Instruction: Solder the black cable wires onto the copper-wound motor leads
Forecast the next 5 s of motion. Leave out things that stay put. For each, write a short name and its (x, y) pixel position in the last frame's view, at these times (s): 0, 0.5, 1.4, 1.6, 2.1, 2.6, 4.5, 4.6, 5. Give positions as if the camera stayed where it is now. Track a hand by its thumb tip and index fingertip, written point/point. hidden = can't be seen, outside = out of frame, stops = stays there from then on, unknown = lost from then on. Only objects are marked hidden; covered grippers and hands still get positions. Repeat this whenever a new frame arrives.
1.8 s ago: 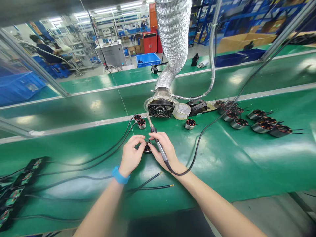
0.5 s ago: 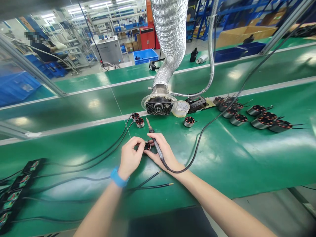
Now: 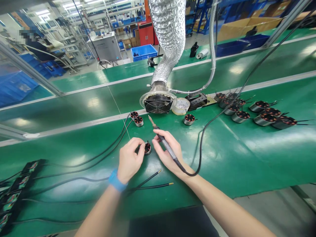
grey soldering iron: (167, 145) (185, 155) (184, 148) (165, 146) (156, 145) (156, 145) (153, 149) (155, 145) (155, 145)
copper-wound motor: (147, 148) (147, 148) (147, 148) (147, 148) (148, 145) (151, 143) hidden hidden (151, 142)
black cable: (91, 179) (91, 179) (93, 179) (92, 180) (87, 184) (82, 188) hidden hidden (85, 185)
thin solder wire: (119, 112) (118, 114) (119, 115) (119, 113) (115, 105) hidden hidden hidden (122, 98)
right hand: (155, 140)/(154, 132) (170, 146)/(162, 152) (170, 138)/(163, 143) (157, 141)/(153, 134) (148, 149)/(146, 133) (154, 147)/(147, 134) (152, 149)/(143, 136) (153, 148)/(147, 134) (155, 147)/(146, 135)

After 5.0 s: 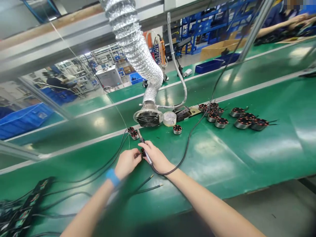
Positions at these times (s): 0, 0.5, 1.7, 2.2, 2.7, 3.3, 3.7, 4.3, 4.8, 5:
grey soldering iron: (147, 154) (148, 154) (148, 152) (150, 150) (149, 153) (150, 155) (155, 153) (184, 131) (183, 137) (175, 152)
copper-wound motor: (143, 153) (143, 152) (143, 151) (143, 152) (144, 151) (144, 152) (144, 153) (135, 138) stops
copper-wound motor: (177, 129) (177, 129) (177, 129) (177, 129) (177, 129) (177, 129) (177, 129) (177, 130) (177, 136) (169, 152)
black cable: (86, 194) (85, 195) (85, 193) (85, 193) (87, 193) (85, 196) (91, 195) (94, 185) (97, 185) (97, 185)
thin solder wire: (120, 116) (120, 116) (120, 116) (115, 119) (111, 122) (111, 122) (111, 122) (122, 101) (127, 105) (119, 119)
left hand: (140, 156)/(138, 160) (138, 156)/(139, 158) (139, 151)/(139, 154) (138, 151)/(135, 158) (142, 149)/(139, 156) (143, 152)/(142, 151) (146, 156)/(144, 149) (141, 143)/(140, 139) (157, 140)/(159, 142) (155, 143)/(156, 143)
right hand: (147, 156)/(138, 146) (146, 156)/(138, 145) (144, 156)/(139, 144) (143, 157)/(141, 143) (144, 155)/(138, 143) (145, 155)/(139, 146) (152, 148)/(145, 139) (177, 132)/(183, 120) (175, 138)/(177, 127) (166, 155)/(169, 140)

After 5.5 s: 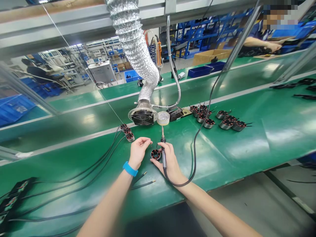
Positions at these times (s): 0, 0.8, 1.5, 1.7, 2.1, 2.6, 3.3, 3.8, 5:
grey soldering iron: (164, 155) (165, 155) (166, 155) (162, 153) (165, 153) (163, 153) (163, 153) (165, 153) (159, 150)
copper-wound motor: (156, 155) (156, 155) (156, 156) (156, 154) (155, 153) (153, 154) (153, 154) (154, 156) (148, 154)
black cable: (89, 208) (89, 208) (89, 208) (89, 208) (89, 208) (89, 208) (89, 208) (89, 208) (77, 211)
thin solder wire: (115, 113) (117, 112) (119, 113) (117, 116) (110, 119) (115, 115) (118, 115) (121, 114) (112, 108)
left hand: (152, 140)/(150, 140) (154, 148)/(151, 139) (160, 147)/(159, 147) (153, 142)/(148, 147) (151, 156)/(150, 160) (153, 143)/(150, 148) (154, 147)/(153, 151) (162, 148)/(154, 155) (148, 182)/(148, 183)
right hand: (154, 158)/(158, 144) (154, 160)/(160, 144) (155, 160)/(160, 144) (152, 157)/(158, 141) (156, 158)/(159, 143) (153, 159)/(158, 143) (154, 158)/(158, 143) (154, 158)/(160, 142) (145, 154)/(153, 140)

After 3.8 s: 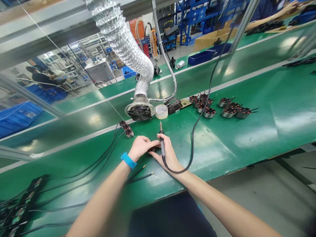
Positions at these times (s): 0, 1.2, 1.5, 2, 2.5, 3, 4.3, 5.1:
grey soldering iron: (162, 146) (157, 143) (146, 140) (142, 140) (141, 144) (141, 147) (140, 149) (142, 149)
copper-wound motor: (152, 149) (149, 147) (140, 144) (136, 147) stops
black cable: (85, 203) (77, 203) (64, 204) (72, 191) (73, 189) (75, 188) (67, 198) (58, 201)
thin solder wire: (116, 111) (107, 106) (102, 117) (105, 117) (104, 118) (105, 120) (105, 122) (101, 123)
left hand: (160, 142)/(152, 148) (147, 174)/(147, 175) (124, 143)/(127, 142) (130, 145)/(132, 148) (129, 145)/(131, 148) (131, 146)/(132, 149) (133, 153)/(133, 156) (123, 149)/(123, 154)
right hand: (152, 152)/(157, 136) (143, 149)/(150, 134) (140, 147)/(140, 134) (132, 141)/(135, 132) (131, 145)/(134, 138) (134, 146)/(132, 139) stops

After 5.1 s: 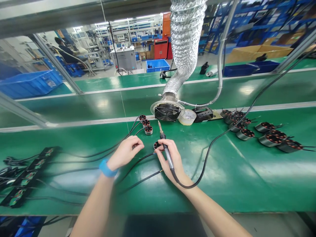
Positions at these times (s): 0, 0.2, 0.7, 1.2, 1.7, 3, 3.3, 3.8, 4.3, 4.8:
grey soldering iron: (167, 154) (168, 154) (168, 154) (168, 154) (168, 155) (188, 156) (189, 155) (192, 155) (170, 147) (165, 149)
black cable: (88, 195) (88, 194) (90, 194) (98, 194) (97, 193) (100, 189) stops
thin solder wire: (125, 112) (128, 112) (133, 108) (129, 115) (132, 114) (131, 109) (131, 109) (131, 110) (131, 110) (136, 111)
left hand: (144, 146)/(142, 151) (143, 151)/(144, 152) (144, 142)/(148, 145) (155, 153)/(155, 160) (155, 153)/(156, 155) (152, 148)/(153, 151) (152, 148)/(153, 150) (152, 148)/(153, 150) (153, 147)/(154, 150) (153, 145)/(152, 149)
right hand: (159, 149)/(158, 142) (160, 150)/(159, 142) (159, 149)/(159, 142) (161, 150)/(159, 141) (160, 151)/(158, 142) (174, 149)/(167, 153) (174, 148)/(168, 152) (179, 145)/(171, 147) (163, 151)/(164, 133) (155, 152)/(158, 136)

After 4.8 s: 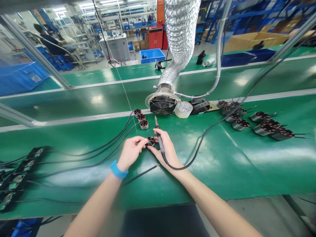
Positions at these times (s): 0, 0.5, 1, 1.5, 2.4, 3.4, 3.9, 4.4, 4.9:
grey soldering iron: (161, 143) (157, 143) (158, 146) (179, 146) (186, 148) (190, 148) (189, 149) (159, 146) (159, 147)
thin solder wire: (129, 105) (129, 105) (133, 105) (132, 102) (132, 102) (132, 104) (132, 104) (133, 105) (137, 100)
right hand: (151, 146)/(154, 131) (151, 140)/(147, 131) (153, 142)/(148, 134) (169, 136)/(166, 134) (172, 141)/(166, 144) (176, 139)/(168, 143) (173, 140)/(166, 141) (154, 141)/(149, 132) (154, 143)/(149, 134)

